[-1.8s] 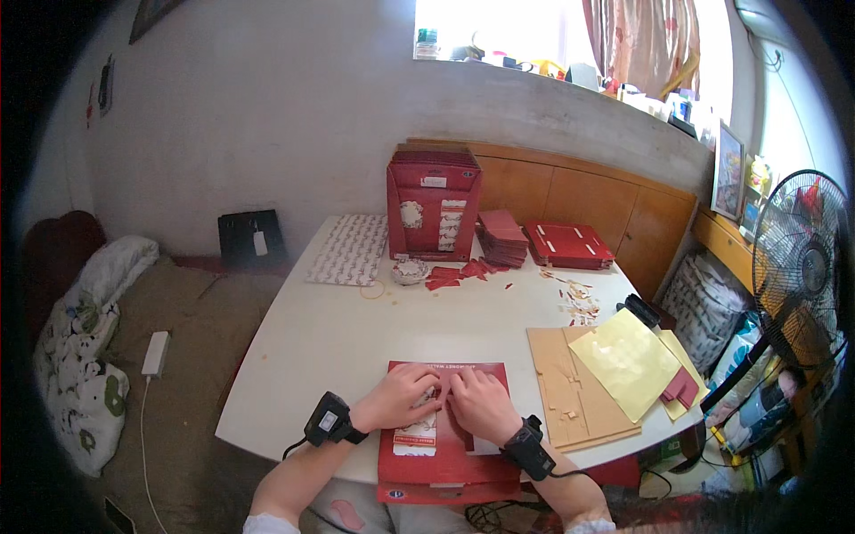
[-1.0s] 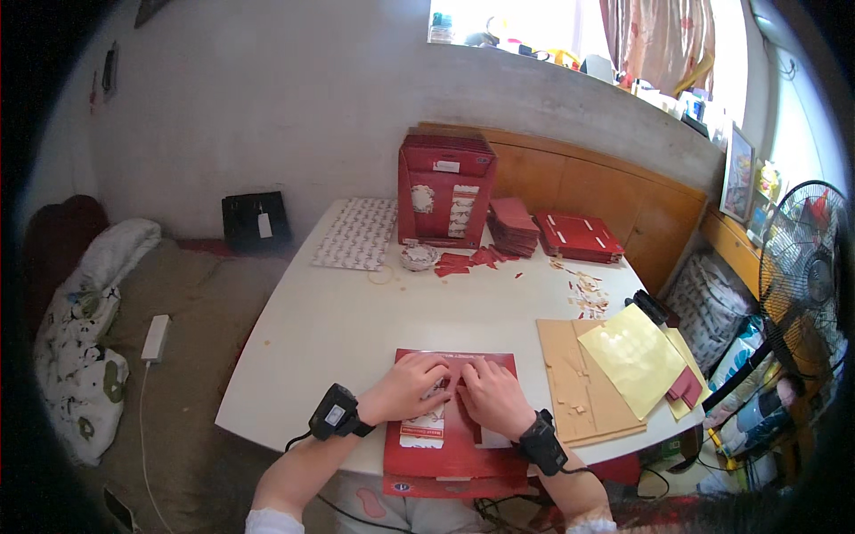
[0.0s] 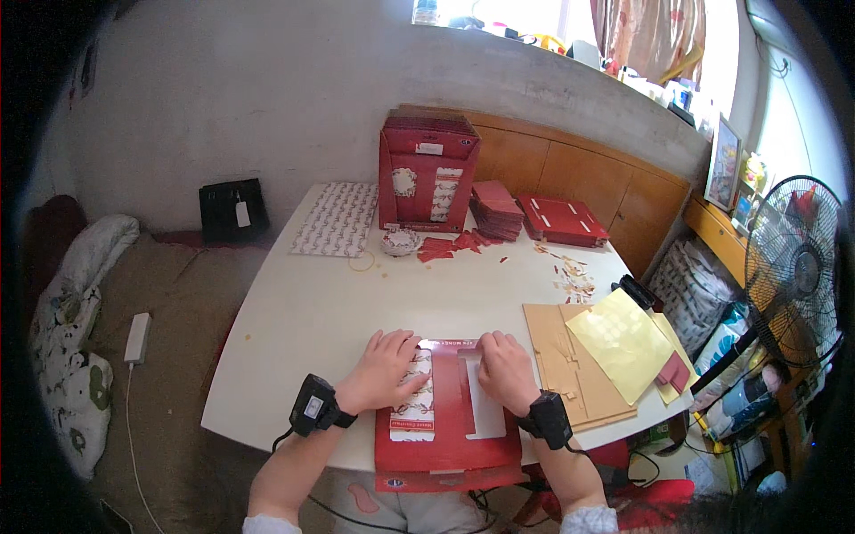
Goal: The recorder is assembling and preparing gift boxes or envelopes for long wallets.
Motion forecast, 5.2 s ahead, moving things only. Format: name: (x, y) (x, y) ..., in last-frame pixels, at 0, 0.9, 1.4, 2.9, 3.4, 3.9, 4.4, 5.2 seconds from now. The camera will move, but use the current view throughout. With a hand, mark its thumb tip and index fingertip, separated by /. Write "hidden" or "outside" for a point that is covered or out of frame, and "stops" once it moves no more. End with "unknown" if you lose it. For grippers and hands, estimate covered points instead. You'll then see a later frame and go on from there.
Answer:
red windowed wallet gift box: (448, 410) (444, 409) (440, 411) (440, 403) (442, 402) (442, 403) (441, 396) (432, 382)
right hand: (490, 358)/(488, 351) (432, 411)/(427, 397) (430, 432)/(414, 426) (443, 395)/(449, 389) (461, 369)/(462, 366) (464, 368)/(465, 360) (478, 355)/(486, 337) (482, 359)/(496, 356)

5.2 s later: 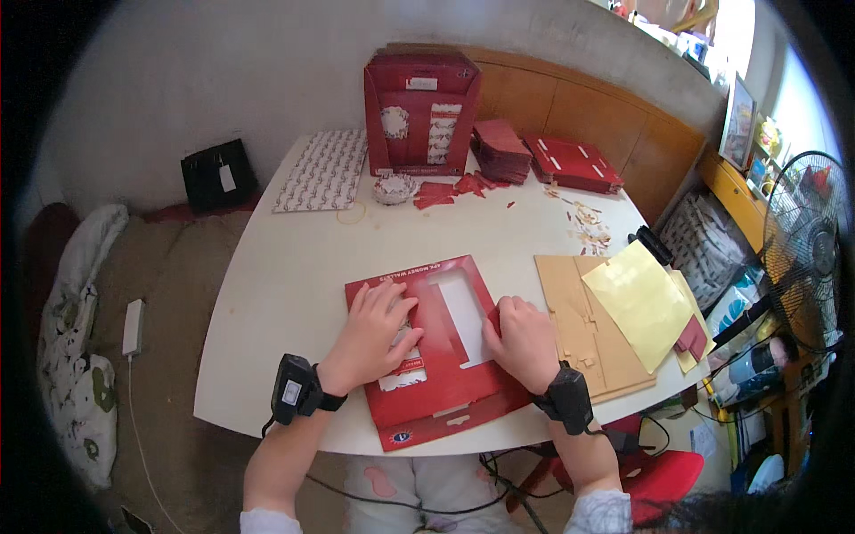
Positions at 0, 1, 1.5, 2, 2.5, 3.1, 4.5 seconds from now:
red windowed wallet gift box: (434, 350) (385, 340) (353, 323) (326, 312) (312, 311) (313, 309) (299, 303)
left hand: (416, 335)/(411, 303) (405, 320)/(389, 308) (398, 305)/(389, 291) (393, 334)/(407, 310) (385, 314)/(384, 295) (394, 318)/(388, 296) (398, 298)/(391, 303)
right hand: (490, 321)/(506, 317) (483, 314)/(484, 303) (480, 319)/(481, 307) (489, 304)/(490, 299) (488, 306)/(488, 302) (483, 311)/(486, 310) (363, 217)/(364, 202)

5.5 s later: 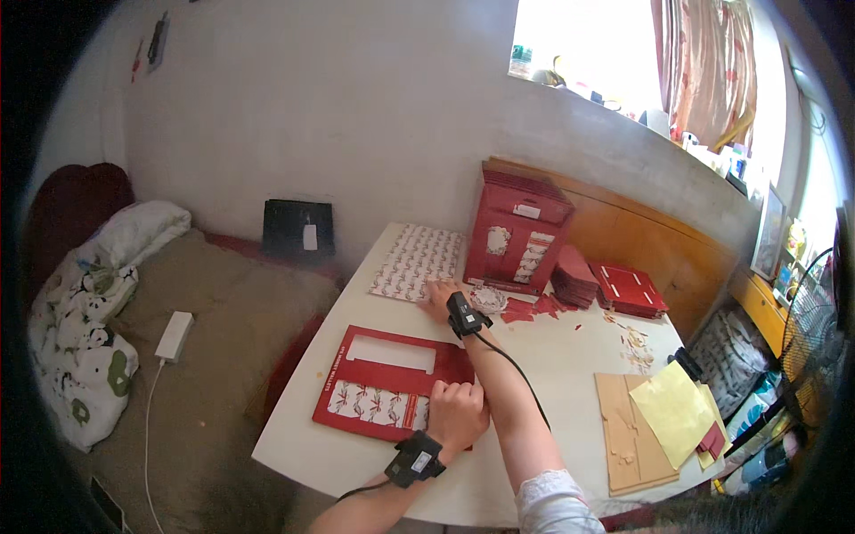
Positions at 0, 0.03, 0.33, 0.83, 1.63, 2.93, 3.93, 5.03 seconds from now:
white sheet with red floral pattern: (418, 263) (418, 263) (422, 256) (421, 256) (426, 253) (525, 370) (535, 427) (552, 463)
right hand: (425, 298)/(431, 286) (426, 299)/(432, 287) (430, 298)/(431, 293) (432, 290)/(433, 289) (434, 286)/(439, 286) (556, 424)/(549, 404) (577, 400)/(569, 383) (585, 423)/(567, 423)

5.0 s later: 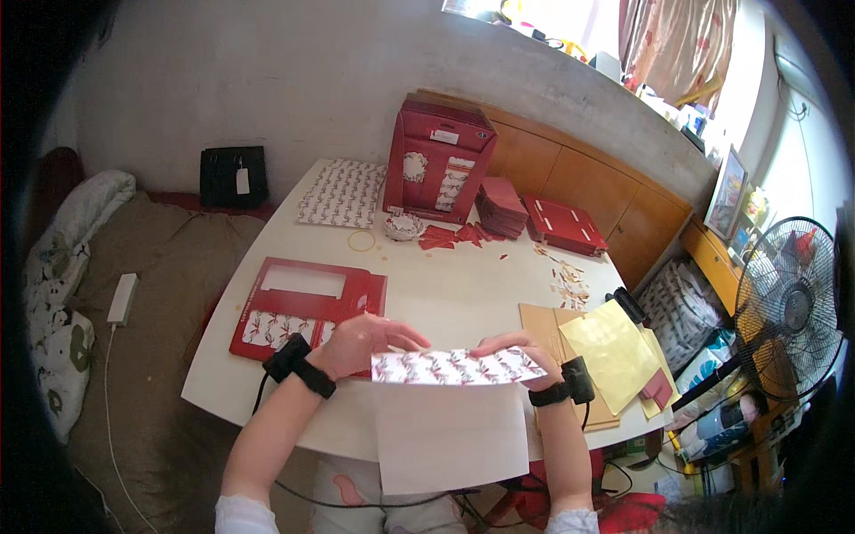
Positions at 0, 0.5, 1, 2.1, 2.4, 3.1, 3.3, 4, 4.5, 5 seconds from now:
white sheet with red floral pattern: (453, 394) (437, 416) (438, 416) (435, 425) (432, 438) (435, 429) (434, 429) (443, 419) (446, 415) (450, 410)
left hand: (386, 326)/(422, 342) (418, 398)/(424, 403) (425, 397)/(428, 400) (438, 375)/(437, 395) (438, 372)/(439, 388) (437, 376)/(435, 392) (437, 375)/(436, 392) (428, 372)/(421, 395) (422, 374)/(415, 394) (419, 371)/(417, 389)
right hand: (500, 354)/(479, 353) (472, 357)/(448, 346) (466, 349)/(460, 360) (462, 349)/(461, 366) (444, 363)/(445, 382) (454, 352)/(450, 366) (455, 349)/(450, 365) (469, 342)/(462, 357) (476, 336)/(468, 349) (482, 332)/(474, 345)

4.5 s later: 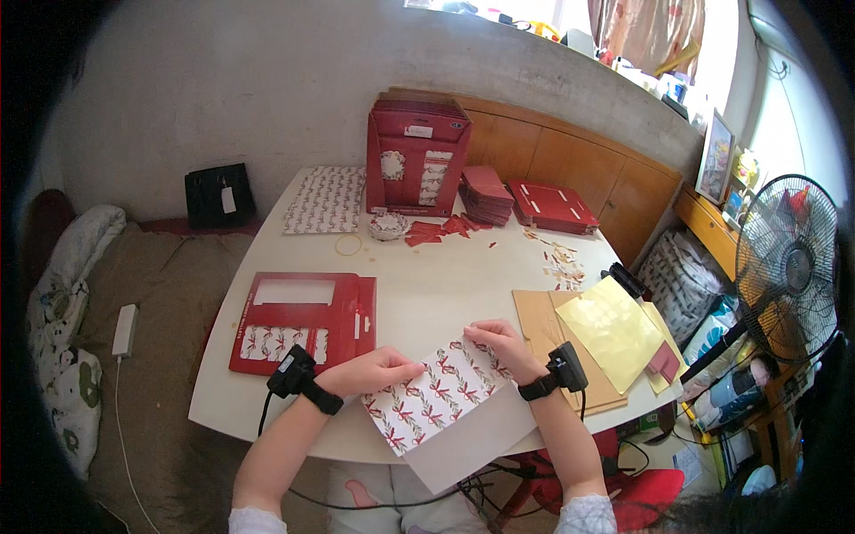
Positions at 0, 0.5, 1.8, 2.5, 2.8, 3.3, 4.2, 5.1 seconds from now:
white sheet with red floral pattern: (448, 410) (451, 404) (468, 385) (473, 380) (472, 380) (434, 418) (439, 419) (458, 397)
left hand: (419, 372)/(415, 391) (416, 368)/(417, 386) (407, 352)/(415, 370) (404, 341)/(414, 362) (403, 340)/(413, 363) (422, 353)/(430, 371) (433, 367)/(436, 384) (411, 361)/(412, 379)
right hand: (470, 327)/(464, 341) (476, 323)/(469, 336) (501, 308)/(494, 320) (505, 305)/(499, 315) (506, 303)/(499, 314) (452, 338)/(451, 356) (457, 342)/(459, 359) (488, 319)/(482, 331)

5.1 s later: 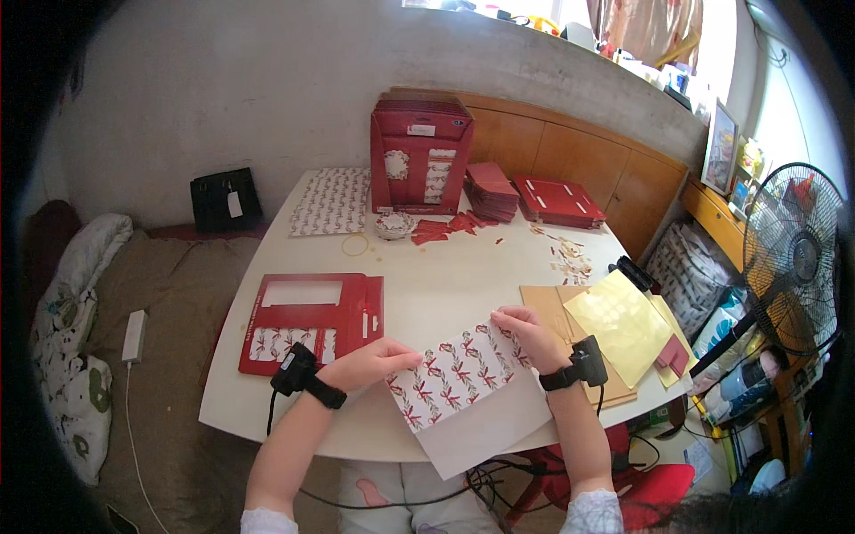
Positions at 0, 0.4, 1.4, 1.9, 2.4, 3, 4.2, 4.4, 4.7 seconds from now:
white sheet with red floral pattern: (466, 394) (466, 394) (476, 376) (454, 383) (469, 394) (467, 400) (457, 396) stops
left hand: (419, 359)/(420, 377) (420, 361)/(420, 379) (406, 335)/(417, 352) (413, 335)/(413, 341) (437, 348)/(435, 346) (431, 346)/(429, 349) (422, 341)/(422, 347) (418, 336)/(418, 341) (416, 337)/(414, 342)
right hand: (495, 315)/(489, 327) (496, 314)/(491, 326) (514, 300)/(505, 306) (496, 311)/(493, 309) (449, 340)/(453, 335) (457, 341)/(459, 335) (470, 339)/(473, 339) (474, 337)/(479, 336) (479, 334)/(482, 334)

